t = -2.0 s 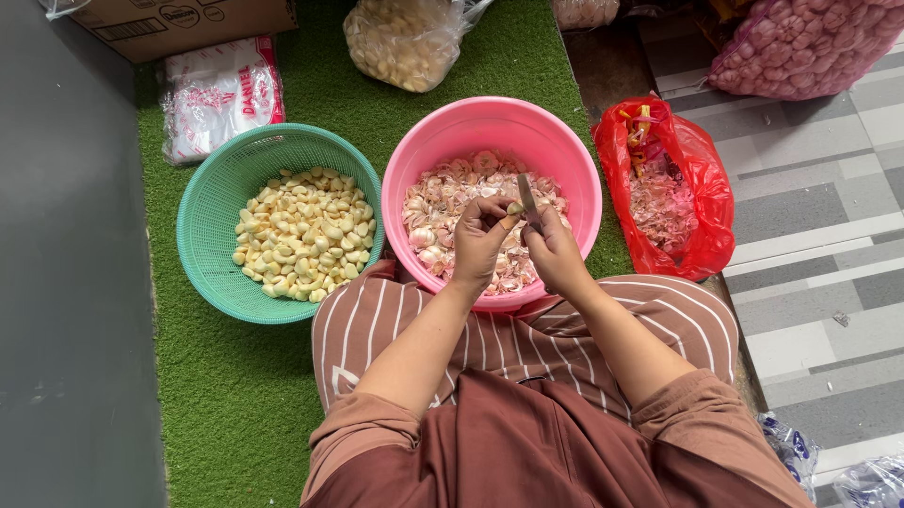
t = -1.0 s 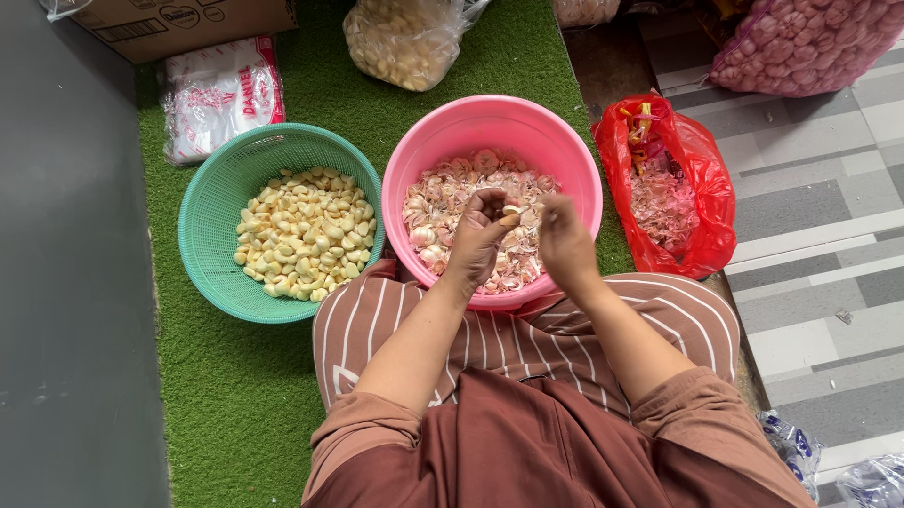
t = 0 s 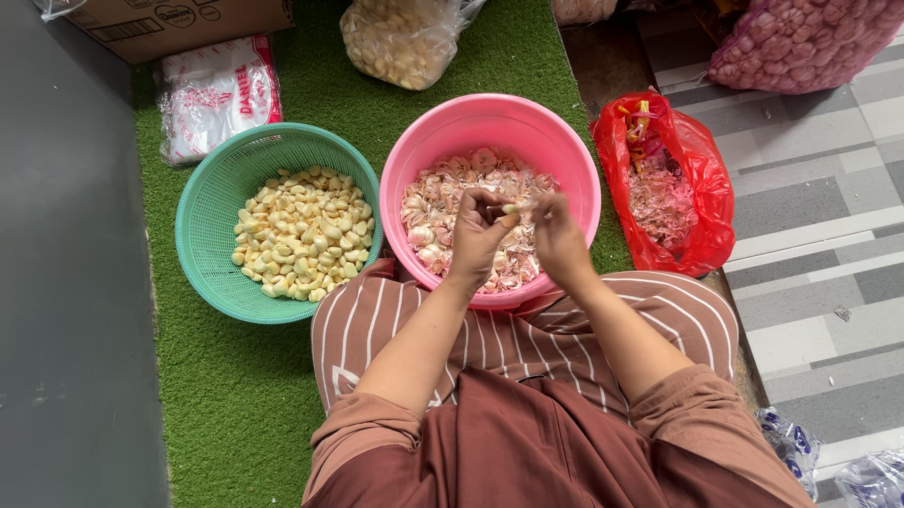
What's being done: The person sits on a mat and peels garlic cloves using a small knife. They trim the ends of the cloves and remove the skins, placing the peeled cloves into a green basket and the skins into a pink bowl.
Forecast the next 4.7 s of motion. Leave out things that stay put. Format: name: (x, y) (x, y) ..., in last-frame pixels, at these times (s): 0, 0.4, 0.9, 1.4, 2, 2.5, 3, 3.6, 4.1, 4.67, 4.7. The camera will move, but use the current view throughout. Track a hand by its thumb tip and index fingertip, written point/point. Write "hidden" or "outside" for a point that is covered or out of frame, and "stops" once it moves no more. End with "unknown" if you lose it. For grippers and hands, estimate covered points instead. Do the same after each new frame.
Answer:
small knife: (538, 209) (547, 193) (550, 196) (548, 185) (548, 189) (548, 191) (517, 209) (514, 209) stops
garlic clove: (508, 209) (434, 179) (358, 182) hidden hidden hidden hidden hidden hidden hidden hidden
left hand: (514, 212)/(494, 198) (435, 179)/(426, 167) (366, 177)/(337, 161) (497, 245)/(499, 230) (476, 235)/(476, 201) (480, 233)/(475, 215) (495, 205)/(505, 193) (495, 203)/(508, 193) (502, 210)/(504, 191) (508, 214)/(513, 199) (509, 216)/(512, 199)
right hand: (530, 212)/(534, 204) (547, 214)/(547, 209) (536, 211)/(548, 194) (550, 214)/(556, 172) (544, 213)/(553, 172) (543, 214)/(550, 174) (529, 233)/(522, 195) (521, 235)/(515, 190) (514, 234)/(511, 188) stops

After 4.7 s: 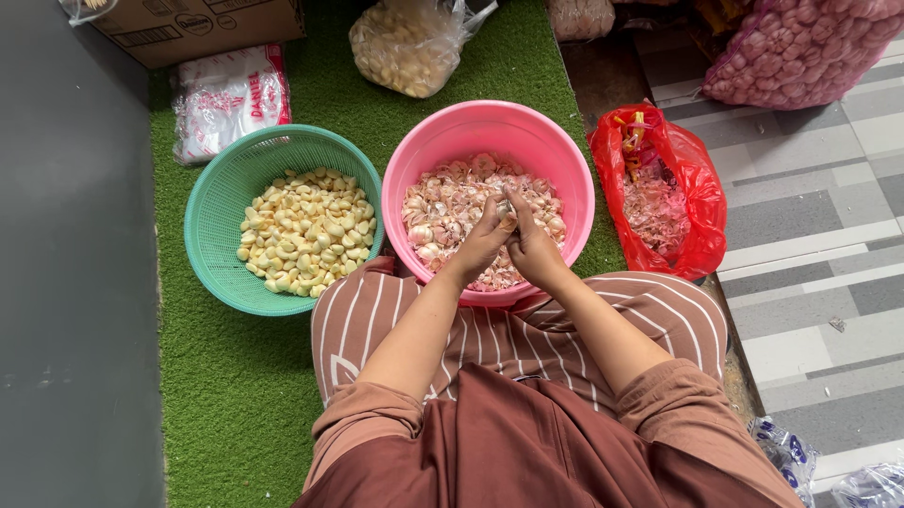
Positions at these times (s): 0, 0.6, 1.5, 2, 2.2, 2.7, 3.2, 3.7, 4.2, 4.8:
small knife: (510, 206) (509, 235) (527, 241) (524, 217) (516, 213) (508, 200) (531, 196) (521, 199) (485, 206) (488, 208)
garlic clove: (503, 206) (495, 234) (510, 250) (502, 230) (494, 226) (476, 230) (478, 235) (485, 216) (477, 214) (476, 213)
left hand: (511, 216)/(515, 199) (496, 230)/(505, 224) (508, 253)/(512, 243) (504, 242)/(502, 233) (499, 235)/(495, 225) (487, 232)/(481, 221) (483, 235)/(482, 232) (483, 221)/(482, 211) (472, 214)/(469, 216) (475, 214)/(470, 218)
right hand: (514, 239)/(513, 191) (503, 258)/(497, 227) (515, 253)/(509, 250) (509, 231)/(502, 220) (500, 229)/(494, 217) (488, 219)/(494, 216) (510, 215)/(513, 211) (497, 215)/(497, 211) (492, 229)/(491, 205) (491, 231)/(490, 210)

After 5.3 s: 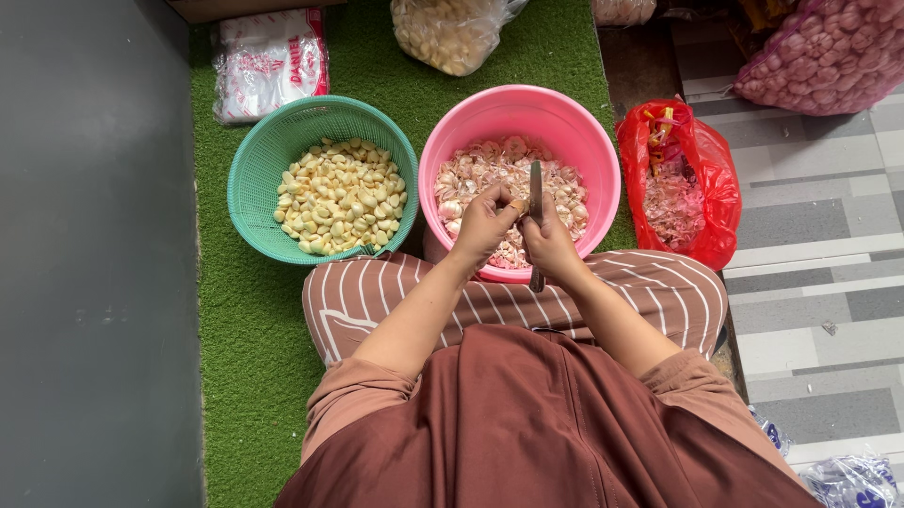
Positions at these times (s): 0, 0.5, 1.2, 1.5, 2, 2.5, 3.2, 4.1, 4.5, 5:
small knife: (535, 202) (536, 197) (558, 189) (526, 194) (526, 197) (533, 206) (556, 189) (528, 200) (548, 187) (534, 205)
left hand: (521, 206)/(515, 209) (520, 208)/(522, 201) (516, 204)/(515, 197) (518, 204)/(512, 195) (516, 205)/(510, 200) (514, 211)/(515, 202) (525, 216)/(524, 203) (524, 213)/(527, 200) (510, 207)/(512, 190) (510, 203)/(508, 195)
right hand: (525, 222)/(526, 200) (535, 219)/(537, 207) (556, 205)/(550, 181) (530, 219)/(531, 202) (530, 221)/(532, 199) (525, 227)/(522, 206) (552, 199)/(557, 187) (538, 221)/(539, 198) (553, 206)/(556, 185) (534, 220)/(536, 195)

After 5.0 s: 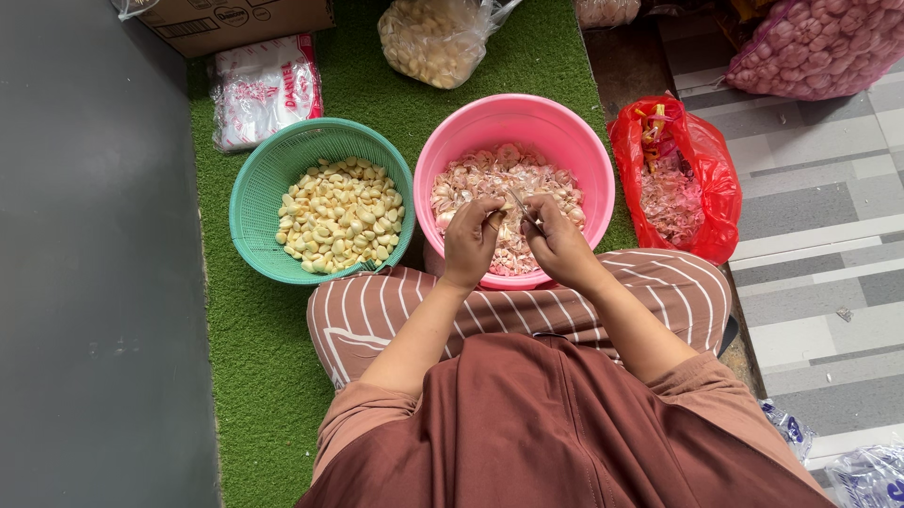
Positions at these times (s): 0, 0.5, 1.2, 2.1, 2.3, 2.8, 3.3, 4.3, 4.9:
small knife: (525, 213) (518, 207) (531, 196) (518, 219) (514, 216) (522, 203) (524, 204) (557, 220) (539, 198)
left hand: (502, 212)/(500, 204) (508, 216)/(509, 210) (500, 210)/(505, 201) (508, 213)/(505, 209) (510, 217)/(506, 210) (514, 217)/(511, 212) (512, 216)/(506, 212) (405, 209)/(395, 191) (497, 212)/(496, 199)
right hand: (527, 228)/(527, 203) (527, 230)/(527, 205) (534, 220)/(537, 203) (529, 237)/(527, 193) (532, 237)/(525, 197) (529, 222)/(531, 200) (528, 227)/(529, 205) (545, 224)/(560, 230) (541, 219)/(540, 211)

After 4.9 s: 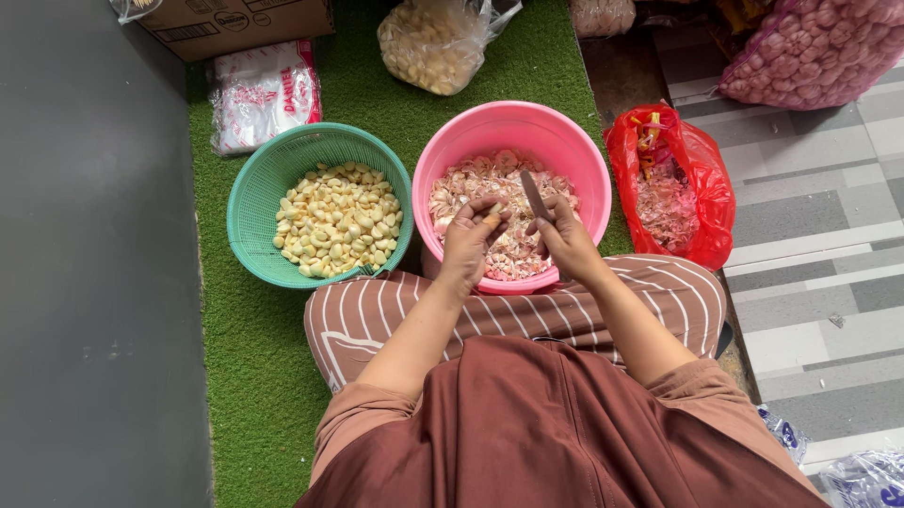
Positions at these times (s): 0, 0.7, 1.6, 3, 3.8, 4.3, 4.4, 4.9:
small knife: (537, 200) (523, 208) (524, 212) (517, 216) (523, 210) (528, 218) (546, 212) (541, 208)
garlic clove: (497, 210) (517, 216) stops
left hand: (495, 214)/(494, 202) (516, 223)/(511, 220) (512, 222)/(516, 210) (510, 220)/(508, 218) (515, 225)/(508, 214) (519, 229)/(515, 220) (518, 230)/(514, 218) (517, 227)/(512, 213)
right hand: (539, 222)/(538, 214) (529, 228)/(532, 212) (529, 233)/(531, 218) (523, 237)/(524, 211) (526, 234)/(530, 220) (530, 232)/(534, 216) (542, 219)/(547, 205) (539, 219)/(553, 219)

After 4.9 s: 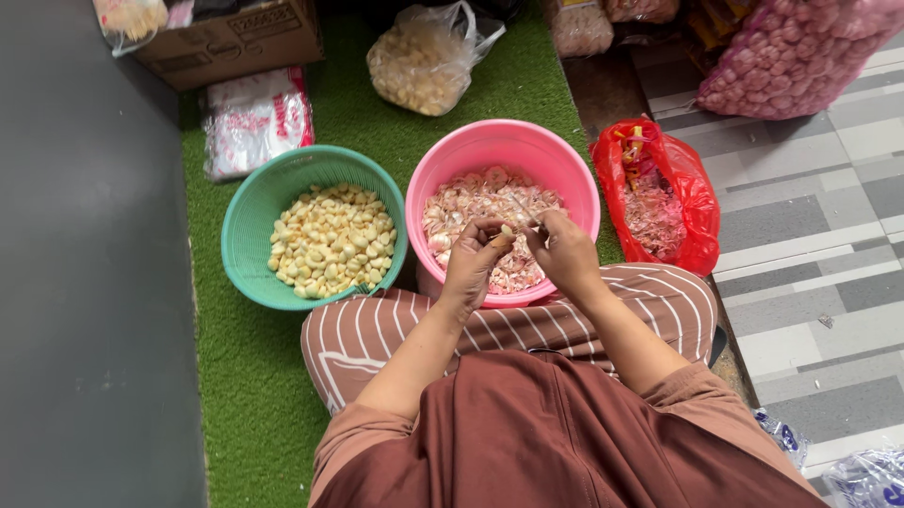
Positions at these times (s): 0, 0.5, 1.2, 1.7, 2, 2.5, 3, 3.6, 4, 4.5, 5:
small knife: (528, 219) (507, 230) (514, 229) (509, 217) (511, 227) (516, 226) (526, 226) (547, 218) (556, 216) (556, 222) (520, 223)
left hand: (506, 238)/(501, 224) (506, 233)/(499, 227) (503, 234)/(501, 226) (499, 232)/(497, 222) (505, 235)/(496, 216) (504, 239)/(494, 222) (503, 237)/(497, 223) (364, 237)/(337, 234) (488, 251)/(493, 233) (498, 247)/(498, 240) (499, 229)/(511, 238)
right hand: (527, 230)/(541, 229) (520, 248)/(515, 225) (524, 248)/(519, 222) (521, 241)/(521, 221) (520, 246)/(518, 223) (525, 253)/(517, 220) (529, 242)/(526, 223) (541, 231)/(552, 231) (549, 235)/(553, 212) (551, 243)/(558, 216) (522, 252)/(520, 229)

